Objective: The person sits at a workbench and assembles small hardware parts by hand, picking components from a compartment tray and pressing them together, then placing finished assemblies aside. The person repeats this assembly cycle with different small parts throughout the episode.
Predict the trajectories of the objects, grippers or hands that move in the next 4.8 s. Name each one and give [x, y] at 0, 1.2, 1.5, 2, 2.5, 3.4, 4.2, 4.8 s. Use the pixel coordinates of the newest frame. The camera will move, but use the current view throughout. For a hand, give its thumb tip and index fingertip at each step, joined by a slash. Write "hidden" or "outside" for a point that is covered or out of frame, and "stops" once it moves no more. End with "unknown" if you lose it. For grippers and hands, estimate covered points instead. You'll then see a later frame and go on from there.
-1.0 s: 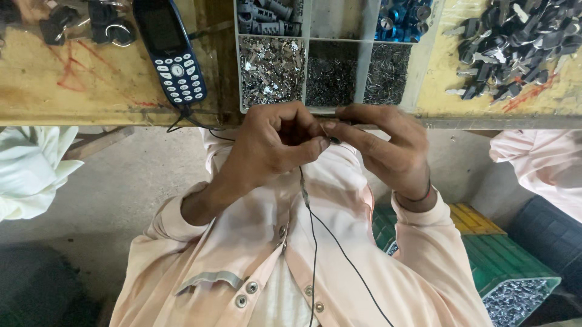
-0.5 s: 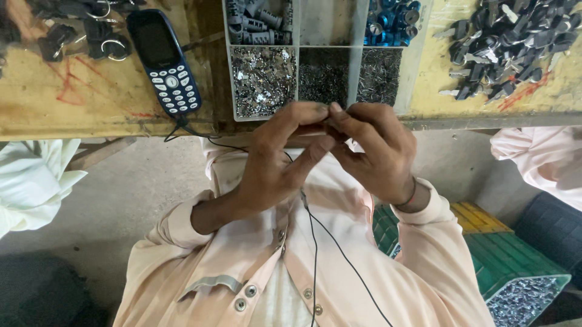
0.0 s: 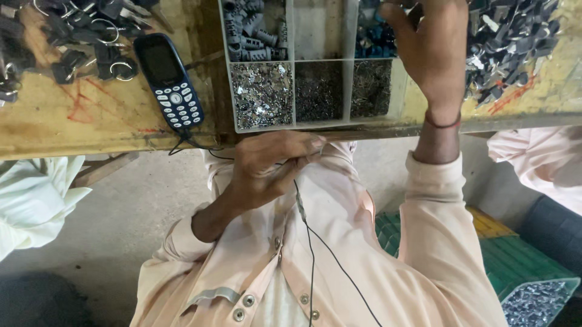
blue-capped lock cylinder: hidden [325, 145] [328, 127] [320, 134] hidden hidden hidden hidden
black-headed key: hidden hidden [356, 114] [334, 133] hidden hidden hidden hidden
left hand: [309, 154]/[313, 145] [321, 152]/[328, 133] [310, 134]/[324, 115] [307, 142]/[313, 121] [290, 119]/[284, 99] [269, 114]/[274, 102] [318, 115]/[322, 102] [317, 122]/[323, 110]
right hand: [398, 6]/[403, 3] outside [371, 105]/[362, 97] [345, 136]/[320, 100] [443, 64]/[476, 17] [324, 100]/[326, 94] [336, 107]/[332, 108] [332, 119]/[324, 117]

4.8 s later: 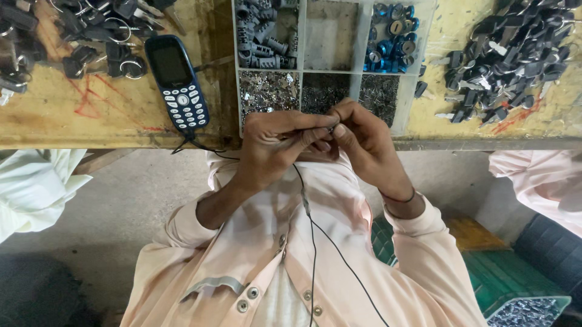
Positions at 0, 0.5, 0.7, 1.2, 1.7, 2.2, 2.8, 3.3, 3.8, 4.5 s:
grey cylindrical lock housing: hidden hidden hidden hidden hidden hidden hidden [285, 1] [335, 135] [330, 128]
left hand: [322, 130]/[330, 119] [318, 133]/[320, 128] [316, 134]/[317, 128] [325, 141]/[325, 133] [327, 137]/[326, 131] [330, 137]/[335, 130] [328, 152]/[332, 143] [320, 159]/[323, 153] [320, 138]/[321, 136] [329, 147]/[325, 128]
right hand: [338, 128]/[330, 125] [341, 127]/[345, 117] [373, 116]/[380, 110] [374, 109]/[379, 103] [389, 104]/[392, 102] [340, 141]/[345, 137] [335, 147]/[340, 145] [280, 34]/[287, 22] [334, 143]/[340, 126] [330, 128]/[331, 112]

